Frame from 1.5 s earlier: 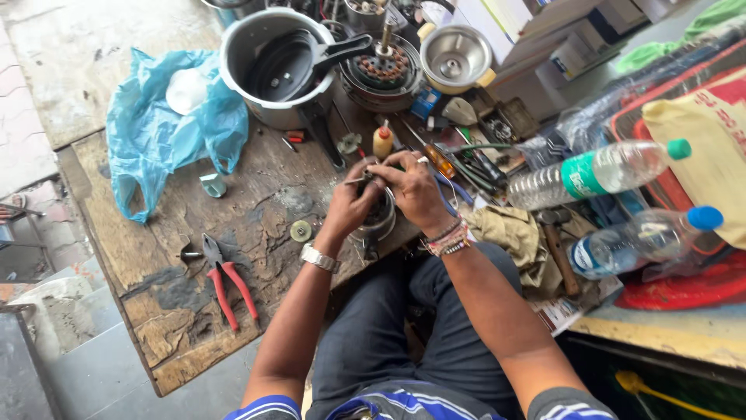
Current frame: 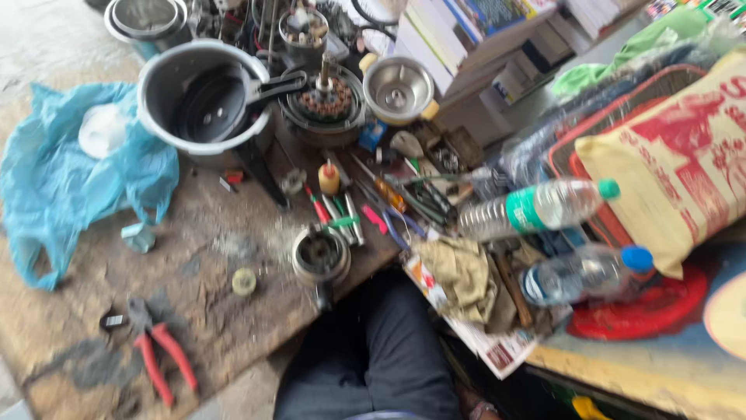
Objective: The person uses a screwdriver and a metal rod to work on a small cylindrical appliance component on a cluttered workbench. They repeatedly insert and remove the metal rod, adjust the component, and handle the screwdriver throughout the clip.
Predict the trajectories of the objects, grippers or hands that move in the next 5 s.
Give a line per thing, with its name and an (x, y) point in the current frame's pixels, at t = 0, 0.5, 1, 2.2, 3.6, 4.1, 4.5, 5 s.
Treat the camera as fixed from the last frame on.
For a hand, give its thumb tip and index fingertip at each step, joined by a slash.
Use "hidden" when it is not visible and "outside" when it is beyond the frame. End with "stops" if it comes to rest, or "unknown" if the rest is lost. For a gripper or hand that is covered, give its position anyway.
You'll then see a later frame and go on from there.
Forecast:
small steel mixer jar with black handle: (321, 257) (321, 257) (321, 257) (330, 237) (322, 252) (326, 244) (319, 243) (330, 244)
green-handled screwdriver: (337, 224) (337, 224) (337, 224) (328, 205) (321, 212) (298, 225) (321, 238) (349, 216)
metal rod (tubular socket spanner): (317, 237) (317, 237) (317, 237) (324, 217) hidden hidden hidden (324, 223)

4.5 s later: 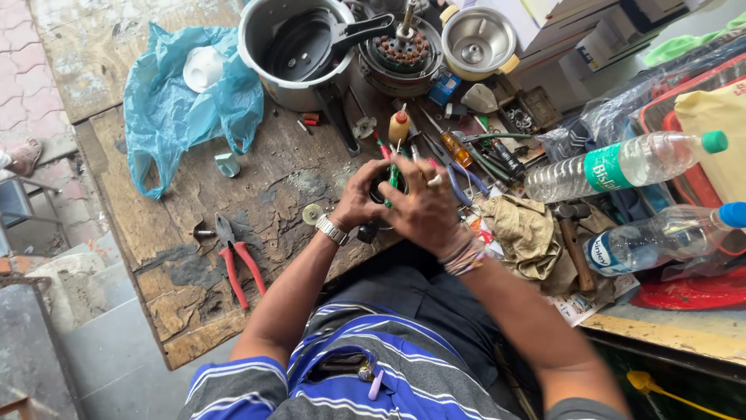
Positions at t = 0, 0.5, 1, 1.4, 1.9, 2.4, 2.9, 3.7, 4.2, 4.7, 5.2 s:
small steel mixer jar with black handle: (381, 195) (392, 196) (384, 224) (390, 196) (386, 221) (390, 196) (382, 199) (391, 198) stops
green-handled screwdriver: (393, 178) (417, 166) (415, 169) (413, 171) (411, 158) (410, 147) (391, 194) (371, 178) (407, 168) (399, 150) (368, 144)
right hand: (377, 211)/(383, 188) (434, 169)/(440, 159) (355, 179)/(359, 169) (425, 181)/(431, 178) (357, 164)/(362, 152) (420, 141)/(423, 129) (382, 209)/(376, 204) (386, 166)/(373, 165) (423, 198)/(409, 186) (409, 140)/(403, 129) (389, 165)/(367, 114)

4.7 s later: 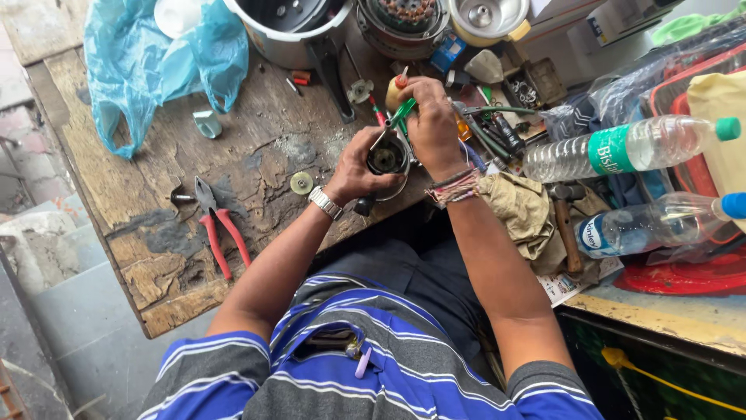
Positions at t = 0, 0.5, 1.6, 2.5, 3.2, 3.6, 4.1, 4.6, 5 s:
green-handled screwdriver: (399, 117) (364, 108) hidden (391, 94) hidden hidden hidden (434, 137) (431, 149)
metal rod (tubular socket spanner): (388, 134) hidden (388, 131) hidden (394, 132) (389, 137) (390, 131) (421, 114) (415, 124)
left hand: (399, 178)/(391, 133) (398, 179)/(389, 135) (399, 176)/(388, 126) (400, 179)/(385, 134) (398, 179)/(386, 133) (401, 180)/(388, 133) (401, 180)/(389, 132) (399, 176)/(387, 128) (386, 135)/(385, 120)
right hand: (408, 107)/(403, 94) (385, 133)/(364, 75) (403, 132)/(394, 121) (387, 156)/(382, 140) (407, 142)/(398, 142) (395, 139)/(388, 125) (390, 123)/(389, 117) (436, 107)/(436, 97) (438, 119)/(434, 114)

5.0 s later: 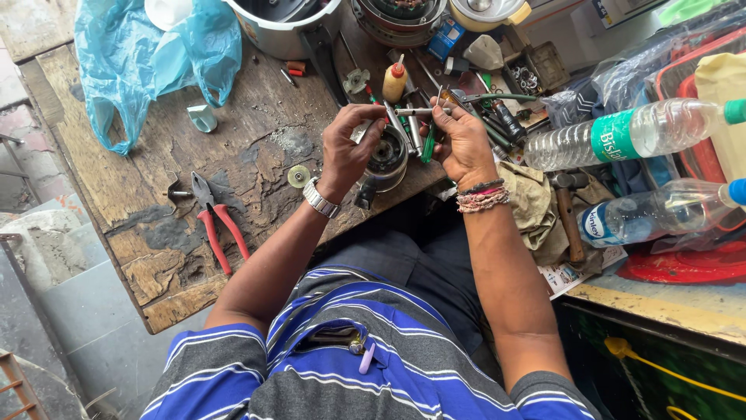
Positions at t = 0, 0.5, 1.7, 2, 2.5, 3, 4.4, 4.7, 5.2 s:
small steel mixer jar with black handle: (384, 157) (379, 159) (357, 162) stops
green-handled screwdriver: (430, 138) (427, 141) (431, 140) (439, 142) (443, 136) (438, 137) (430, 113) (432, 110) (420, 111)
metal rod (tubular socket spanner): (414, 112) (409, 120) (414, 126) (418, 124) (423, 124) (418, 123) (408, 133) stops
left hand: (384, 124)/(382, 109) (385, 123)/(390, 115) (372, 172)/(351, 115) (375, 166)/(354, 117) (376, 166)/(357, 117) (375, 167)/(357, 120) stops
right hand: (437, 107)/(433, 102) (430, 112)/(424, 107) (422, 117)/(425, 112) (425, 118)/(427, 111) (433, 112)/(433, 102) (428, 112)/(431, 105) (409, 134)/(419, 125) (414, 135)/(413, 124) (419, 138)/(431, 107)

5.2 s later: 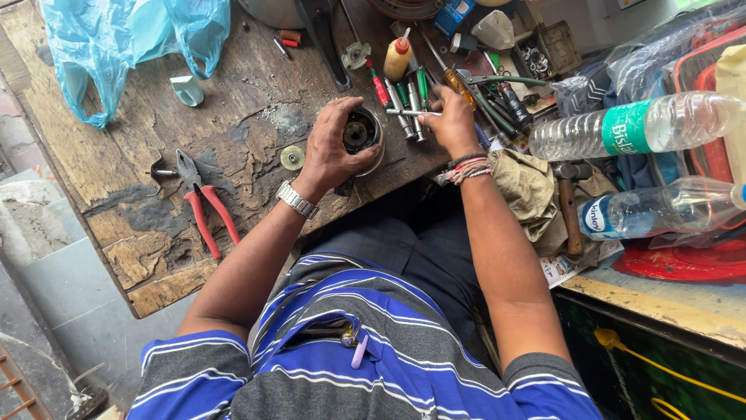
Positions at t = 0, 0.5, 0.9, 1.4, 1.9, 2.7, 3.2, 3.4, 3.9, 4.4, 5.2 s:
metal rod (tubular socket spanner): (411, 113) (416, 108) (420, 109) (418, 109) (422, 109) (420, 103) (436, 112) (419, 110) (413, 102) (421, 110) (425, 110)
right hand: (420, 117)/(434, 85) (432, 103)/(434, 91) (433, 105)/(443, 83) (429, 103)/(444, 80) (433, 103)/(449, 82) (440, 102)/(445, 90) (448, 105)/(436, 95) (440, 102)/(437, 89) (432, 101)/(443, 76) (435, 105)/(448, 83) (436, 104)/(452, 82)

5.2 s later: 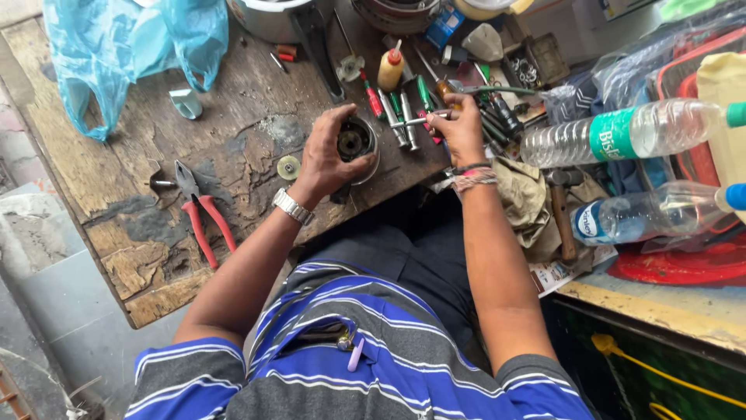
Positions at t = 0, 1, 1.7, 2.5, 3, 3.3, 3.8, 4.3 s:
small steel mixer jar with black handle: (353, 148) (354, 146) (355, 147) (364, 143) (375, 146) stops
green-handled screwdriver: (424, 96) (417, 95) (416, 88) (418, 64) (367, 91) (406, 71) (412, 74) (379, 90)
metal rod (tubular socket spanner): (418, 120) (425, 122) (410, 116) (415, 96) (386, 115) (414, 103) (420, 106) (398, 114)
left hand: (369, 157)/(352, 106) (371, 158)/(353, 106) (370, 158)/(352, 106) (379, 160)/(358, 93) (383, 164)/(380, 91) (385, 164)/(358, 90) (383, 166)/(346, 90) (387, 159)/(342, 87)
right hand: (429, 114)/(444, 93) (437, 113)/(430, 108) (428, 111)/(432, 106) (433, 94)/(442, 83) (387, 113)/(390, 92) (419, 99)/(430, 79) (427, 102)/(440, 78) (397, 111)/(402, 82)

